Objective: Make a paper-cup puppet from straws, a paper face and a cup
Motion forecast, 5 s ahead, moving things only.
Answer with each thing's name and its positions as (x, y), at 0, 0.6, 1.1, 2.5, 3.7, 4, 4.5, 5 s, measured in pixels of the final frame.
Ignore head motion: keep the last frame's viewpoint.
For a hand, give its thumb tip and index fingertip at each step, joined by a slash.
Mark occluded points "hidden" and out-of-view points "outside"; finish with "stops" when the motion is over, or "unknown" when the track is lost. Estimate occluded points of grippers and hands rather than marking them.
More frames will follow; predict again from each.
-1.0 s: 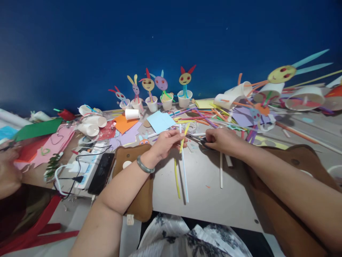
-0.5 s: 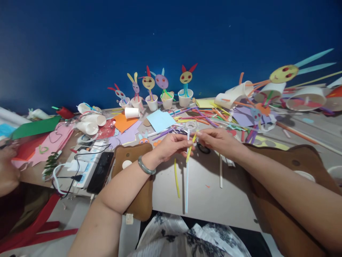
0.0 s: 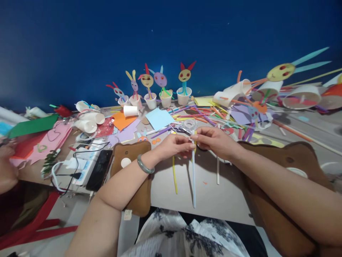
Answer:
yellow straw strip: (175, 175) (168, 170) (186, 150) (188, 152) (191, 151) (191, 152) (192, 154) (192, 155)
left hand: (199, 144)/(190, 149) (180, 160)/(173, 160) (197, 138)/(189, 141) (198, 146)/(195, 146) (203, 148)/(195, 152) (203, 148)/(196, 153) (204, 150)/(196, 155) (199, 148)/(192, 143)
right hand: (191, 135)/(197, 140) (192, 133)/(200, 137) (189, 138)/(197, 140) (187, 138)/(195, 141) (187, 138)/(194, 141) (187, 138)/(194, 142) (187, 139)/(195, 143) (186, 141)/(194, 144)

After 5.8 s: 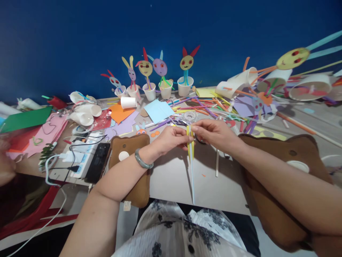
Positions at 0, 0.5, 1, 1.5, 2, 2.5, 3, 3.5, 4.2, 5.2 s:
light blue straw with yellow strip: (191, 161) (179, 142) (175, 134) (170, 135) (169, 133) (170, 135) (170, 135) stops
yellow straw strip: (189, 146) (173, 127) (168, 122) stops
black-handled scissors: hidden (196, 131) (199, 134) (209, 122) (204, 142) (201, 148) (200, 147) (197, 146) (192, 145) (191, 143)
left hand: (200, 138)/(191, 141) (179, 116)/(171, 121) (173, 109)/(165, 114) (166, 109)/(163, 112) (166, 111)/(163, 114) (171, 110)/(164, 114) (172, 110)/(164, 115) (174, 112)/(167, 117) (175, 112)/(168, 116) (172, 110)/(166, 115)
right hand: (189, 127)/(192, 133) (204, 137)/(211, 139) (207, 138)/(213, 139) (204, 130)/(221, 126) (206, 152)/(219, 149) (202, 159)/(215, 154) (201, 156)/(213, 153) (197, 155)/(210, 154) (191, 155)/(204, 154) (188, 154)/(204, 149)

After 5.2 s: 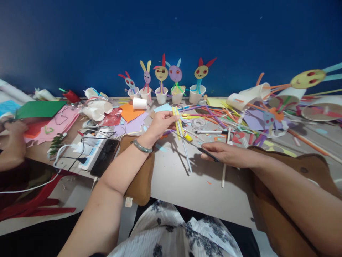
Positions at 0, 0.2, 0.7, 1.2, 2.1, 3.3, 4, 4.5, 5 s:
right hand: (197, 158)/(213, 156) (196, 157)/(214, 154) (196, 157)/(214, 154) (197, 156)/(214, 155) (194, 157)/(210, 156) (193, 153)/(212, 155) (192, 156)/(207, 157) stops

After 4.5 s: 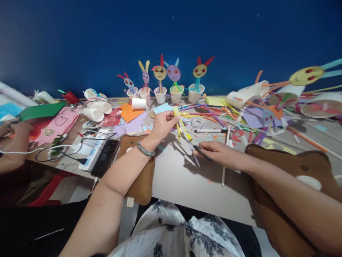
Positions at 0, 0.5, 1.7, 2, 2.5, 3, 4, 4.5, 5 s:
light blue straw with yellow strip: (186, 136) (183, 133) (198, 162) (200, 163) (198, 166) (198, 166) (187, 164) (184, 155) (183, 148)
yellow straw strip: (178, 124) (176, 123) (196, 145) (198, 146) (198, 150) (199, 150) (191, 146) (186, 137) (184, 131)
black-handled scissors: (195, 147) (195, 148) (207, 142) stops
clear tape roll: (198, 121) (198, 121) (198, 121) (198, 121) (198, 121) (198, 121) (198, 121) (204, 114) (213, 104)
left hand: (183, 116)/(177, 120) (181, 113)/(175, 117) (210, 141)/(200, 143) (212, 143)/(203, 145) (212, 145)/(202, 148) (213, 146)/(207, 147) (200, 137)/(202, 141) (190, 129)/(193, 132) (191, 121)/(191, 126)
right hand: (191, 153)/(208, 154) (192, 155)/(211, 154) (206, 129)/(206, 134) (203, 136)/(203, 136) (202, 137)/(202, 137) (199, 137)/(203, 139) (201, 125)/(204, 132) (203, 125)/(200, 122) (212, 114)/(210, 109)

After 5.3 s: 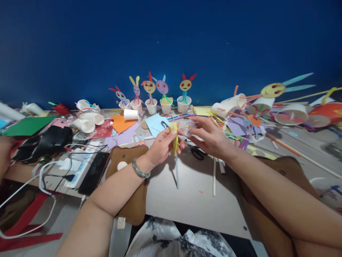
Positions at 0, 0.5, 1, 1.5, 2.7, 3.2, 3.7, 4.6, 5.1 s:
light blue straw with yellow strip: (176, 153) (175, 156) (176, 157) (174, 158) (175, 161) (175, 161) (175, 161) (174, 164) (174, 166)
yellow straw strip: (174, 139) (173, 140) (176, 142) (173, 141) (178, 146) (177, 146) (178, 147) (179, 149) (179, 150)
clear tape roll: (186, 128) (186, 130) (189, 131) (183, 129) (188, 137) (186, 138) (191, 141) (193, 142) (193, 146)
left hand: (179, 128)/(181, 135) (177, 128)/(179, 134) (181, 133)/(183, 139) (179, 130)/(184, 133) (186, 137)/(188, 142) (187, 135)/(187, 142) (187, 138)/(187, 144) (190, 140)/(188, 147) (190, 141)/(189, 148)
right hand: (190, 136)/(188, 134) (188, 138)/(189, 134) (194, 129)/(196, 136) (186, 138)/(194, 131) (187, 130)/(194, 137) (187, 135)/(190, 136) (193, 131)/(194, 134) (201, 120)/(205, 125) (200, 121)/(205, 124)

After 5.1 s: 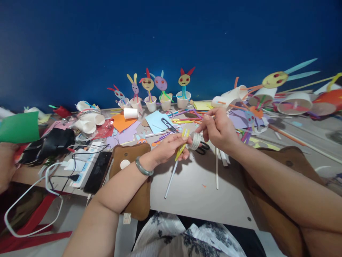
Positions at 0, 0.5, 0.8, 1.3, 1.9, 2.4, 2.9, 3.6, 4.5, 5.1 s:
light blue straw with yellow strip: (176, 161) (171, 150) (171, 153) (170, 154) (168, 155) (166, 156) (165, 154) (161, 148) (158, 145) (161, 143)
yellow straw strip: (181, 145) (171, 135) (175, 128) (178, 130) (177, 134) (177, 134) (176, 134) (168, 127) (163, 124) (168, 127)
black-handled scissors: (199, 146) (199, 146) (199, 146) (199, 146) (199, 146) (199, 146) (199, 146) (195, 143) (211, 131) (203, 137)
clear tape roll: (194, 141) (196, 141) (186, 144) (189, 147) (186, 149) (185, 148) (183, 147) (177, 142) (174, 138) (179, 143)
left hand: (192, 136)/(190, 143) (177, 125)/(177, 129) (182, 127)/(183, 132) (184, 128)/(185, 133) (194, 138)/(188, 135) (195, 138)/(184, 139) (190, 138)/(183, 138) (181, 127)/(175, 131) (176, 124)/(171, 129) (184, 129)/(175, 132)
right hand: (200, 115)/(206, 118) (192, 132)/(198, 128) (191, 133)/(192, 134) (189, 135)/(193, 138) (188, 136)/(193, 140) (187, 137)/(189, 138) (192, 127)/(188, 120) (202, 146)/(208, 147) (216, 140)/(223, 131) (206, 146)/(215, 138)

